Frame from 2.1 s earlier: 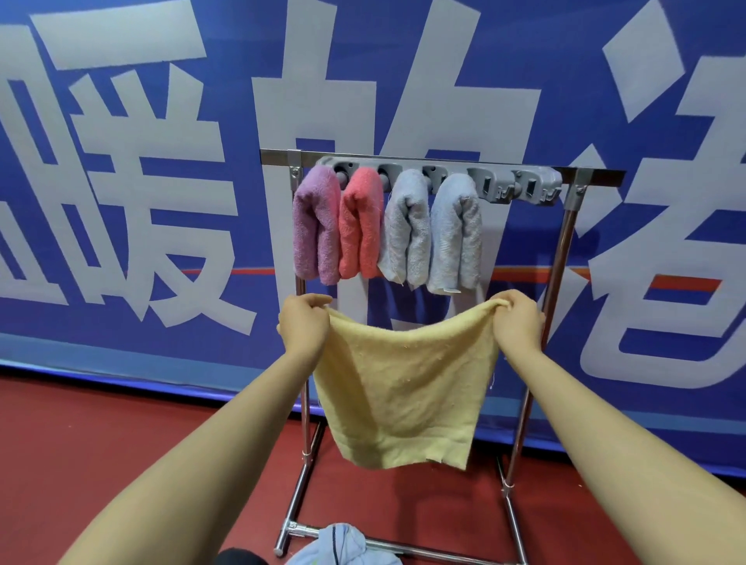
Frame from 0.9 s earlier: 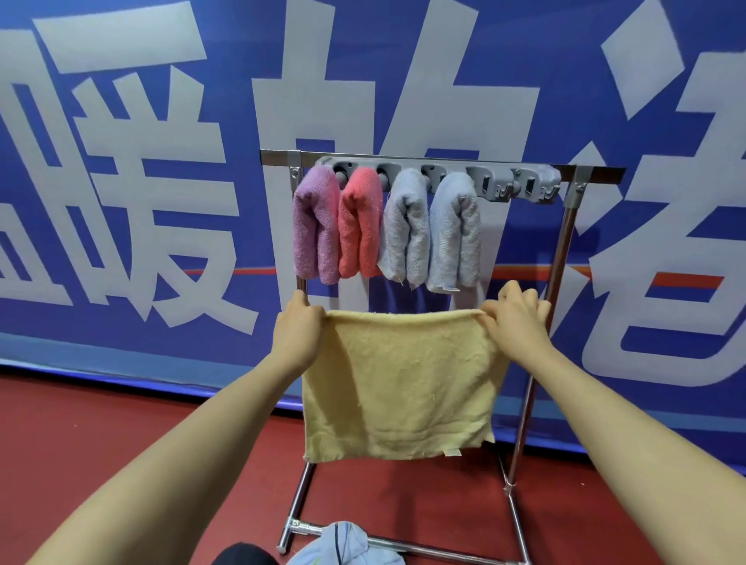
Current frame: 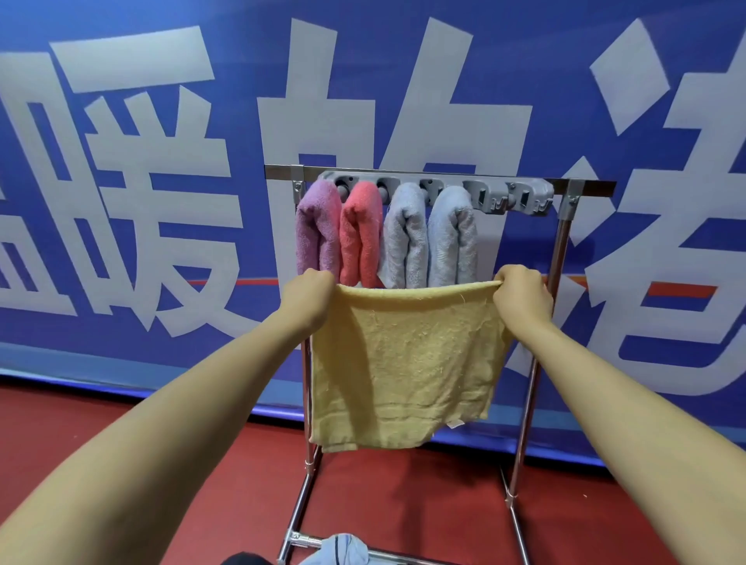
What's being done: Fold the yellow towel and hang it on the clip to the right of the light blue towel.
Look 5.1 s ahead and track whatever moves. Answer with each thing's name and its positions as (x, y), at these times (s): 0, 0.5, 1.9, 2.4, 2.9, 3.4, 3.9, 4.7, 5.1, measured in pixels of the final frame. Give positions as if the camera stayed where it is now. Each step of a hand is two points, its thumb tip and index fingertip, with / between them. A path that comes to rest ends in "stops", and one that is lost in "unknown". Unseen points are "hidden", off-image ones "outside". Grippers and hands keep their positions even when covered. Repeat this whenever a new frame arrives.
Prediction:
yellow towel: (406, 363) (406, 370) (403, 365) (399, 387) (394, 398) (400, 409) (412, 389) (403, 370) (400, 382)
left hand: (309, 293)/(319, 298) (304, 286)/(318, 290) (300, 291)/(305, 298) (320, 293)/(337, 295) (389, 304)/(397, 287) (403, 323)/(409, 308) (412, 341)/(411, 328) (371, 299)/(364, 307) (349, 299)/(353, 289)
right hand: (517, 287)/(500, 284) (508, 295)/(493, 298) (511, 292)/(503, 290) (488, 305)/(469, 301) (420, 318)/(408, 317) (417, 327)/(427, 327) (430, 300)/(437, 304) (452, 302)/(446, 293) (438, 300)/(450, 304)

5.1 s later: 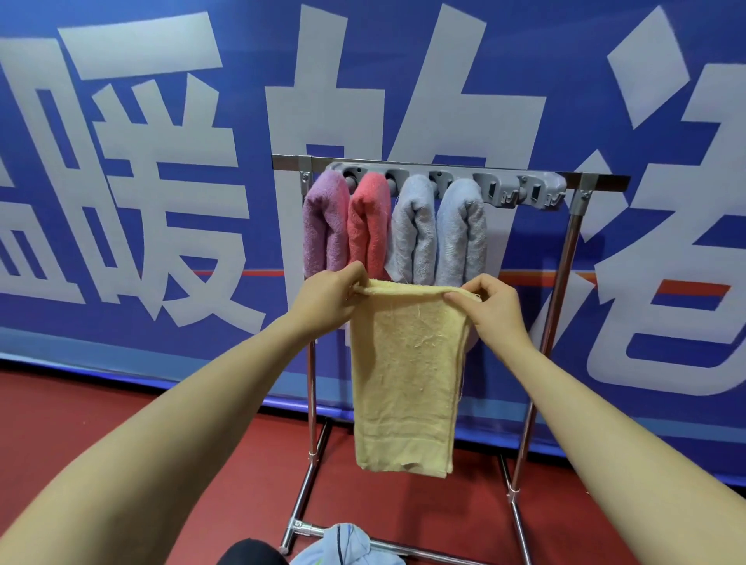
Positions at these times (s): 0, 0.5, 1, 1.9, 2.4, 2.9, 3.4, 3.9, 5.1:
yellow towel: (407, 375) (390, 365) (396, 377) (416, 402) (416, 388) (398, 394) (400, 402) (405, 398) (419, 391)
left hand: (356, 291)/(360, 281) (357, 292)/(357, 291) (376, 288)/(365, 293) (402, 313)/(423, 289) (401, 311)/(400, 311) (402, 322)/(405, 315) (408, 329)/(409, 327) (391, 322)/(396, 323) (405, 316)/(403, 284)
right hand: (446, 294)/(458, 298) (449, 297)/(441, 296) (450, 302)/(435, 292) (406, 300)/(407, 303) (428, 318)/(410, 315) (440, 321)/(432, 319) (441, 337)/(423, 322) (434, 321)/(433, 320) (434, 308)/(430, 301)

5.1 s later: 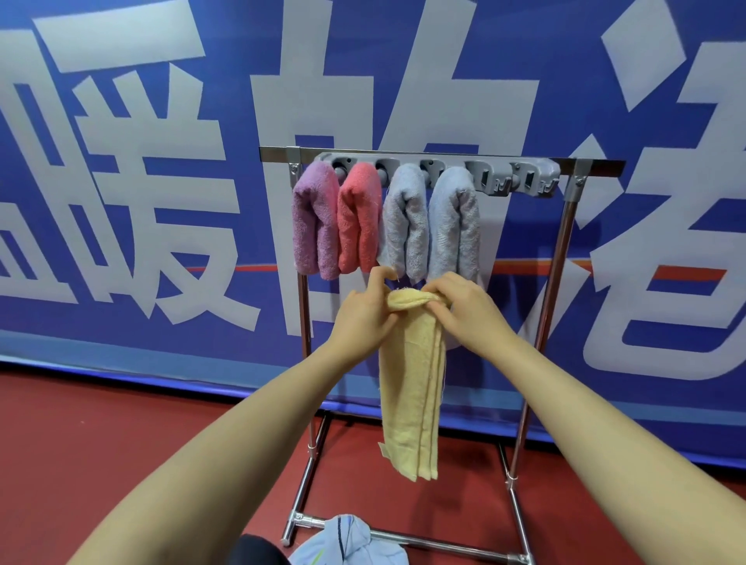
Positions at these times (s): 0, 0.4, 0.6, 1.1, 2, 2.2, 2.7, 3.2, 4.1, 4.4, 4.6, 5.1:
yellow towel: (413, 384) (420, 339) (424, 337) (397, 335) (436, 248) (455, 229) (516, 187) (538, 148) (498, 227) (494, 225) (488, 222) (499, 225)
left hand: (398, 309)/(394, 277) (422, 317)/(402, 302) (413, 321)/(401, 324) (397, 277)/(399, 269) (405, 251)/(401, 245) (426, 228)/(425, 220) (473, 210)/(486, 187) (487, 179)/(508, 149) (499, 203)/(500, 172) (490, 209)/(491, 183) (468, 216)/(469, 206) (460, 222)/(459, 238)
right hand: (427, 300)/(422, 293) (449, 257)/(444, 253) (473, 251)/(467, 244) (429, 310)/(424, 275) (481, 245)/(467, 228) (498, 230)/(482, 209) (521, 201)/(553, 176) (559, 160)/(572, 145) (522, 200)/(517, 169) (508, 214)/(513, 177) (490, 218)/(517, 190) (508, 231)/(524, 211)

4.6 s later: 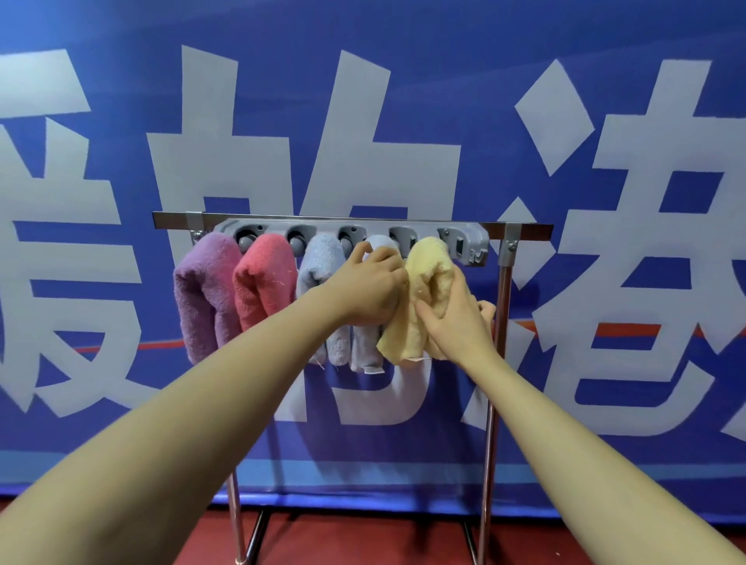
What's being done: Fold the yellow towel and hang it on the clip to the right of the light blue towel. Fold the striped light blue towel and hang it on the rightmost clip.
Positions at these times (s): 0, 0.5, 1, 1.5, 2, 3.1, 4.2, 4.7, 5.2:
left hand: (393, 293)/(395, 280) (383, 303)/(385, 319) (383, 307)/(402, 299) (353, 435)/(360, 406) (301, 554)/(303, 531) outside (304, 534)/(303, 539) (311, 430)/(312, 439) (289, 465)/(295, 419)
right hand: (417, 296)/(446, 262) (441, 306)/(456, 283) (425, 325)/(439, 310) (423, 415)/(423, 400) (354, 538)/(354, 531) outside (331, 532)/(334, 527) (323, 548)/(336, 509) (343, 435)/(318, 433)

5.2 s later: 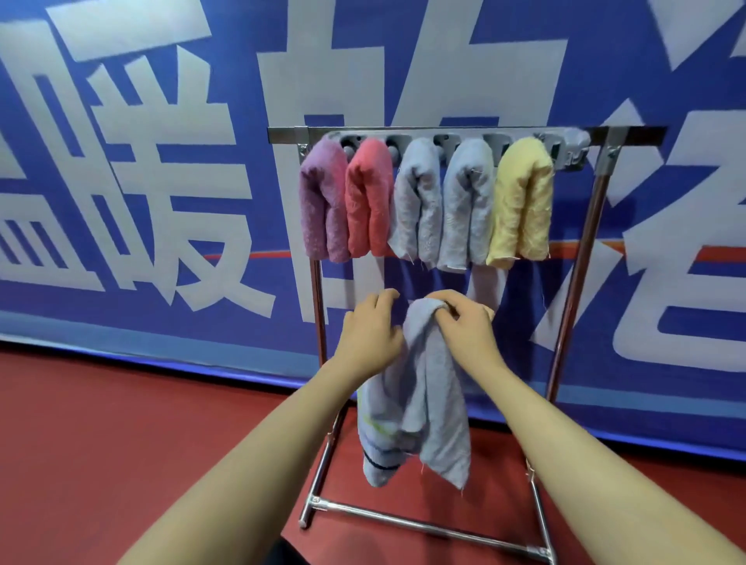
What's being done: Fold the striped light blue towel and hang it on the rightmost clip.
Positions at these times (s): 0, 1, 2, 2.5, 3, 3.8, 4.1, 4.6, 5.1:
striped light blue towel: (415, 398) (386, 373) (396, 377) (373, 377) (381, 388) (347, 369) (365, 373) (363, 393) (378, 368)
left hand: (393, 325)/(396, 294) (390, 271)/(379, 288) (405, 277)/(396, 289) (390, 256)/(378, 276) (391, 292)/(386, 276) (359, 274)/(348, 293) (362, 286)/(350, 296) (391, 278)/(388, 274) (365, 308)/(352, 316)
right hand: (436, 307)/(417, 302) (431, 290)/(429, 306) (414, 288)/(406, 271) (399, 337)/(405, 332) (404, 283)/(399, 290) (409, 306)/(422, 320) (413, 282)/(422, 291) (378, 324)/(377, 320) (412, 278)/(406, 281)

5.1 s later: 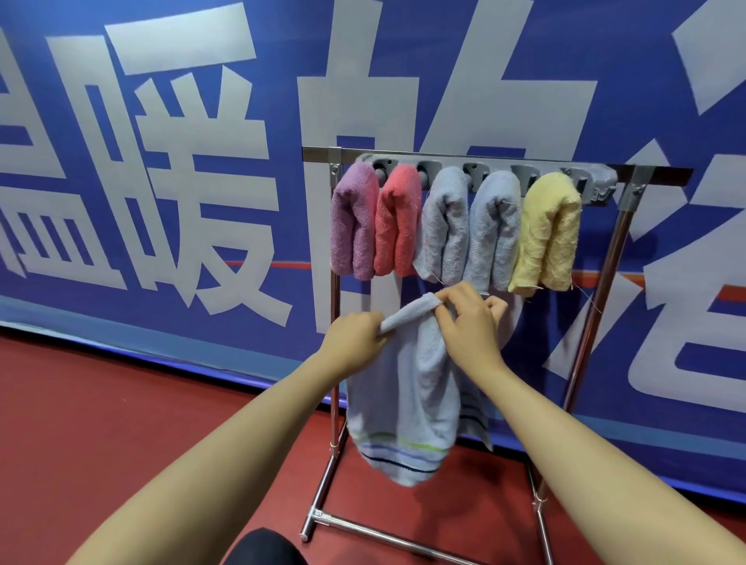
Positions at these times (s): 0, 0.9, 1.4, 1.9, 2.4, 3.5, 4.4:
striped light blue towel: (408, 390) (428, 408) (452, 359) (452, 366) (453, 358) (459, 342) (449, 334)
left hand: (390, 327)/(376, 334) (383, 293)/(397, 292) (371, 263)/(377, 253) (365, 260)/(381, 250) (358, 269)/(360, 267) (348, 236)/(361, 243) (356, 238)/(358, 226)
right hand: (438, 302)/(432, 304) (496, 321)/(483, 310) (555, 270)/(544, 252) (579, 267)/(576, 249) (568, 292)/(566, 271) (594, 254)/(584, 249) (591, 246)/(587, 234)

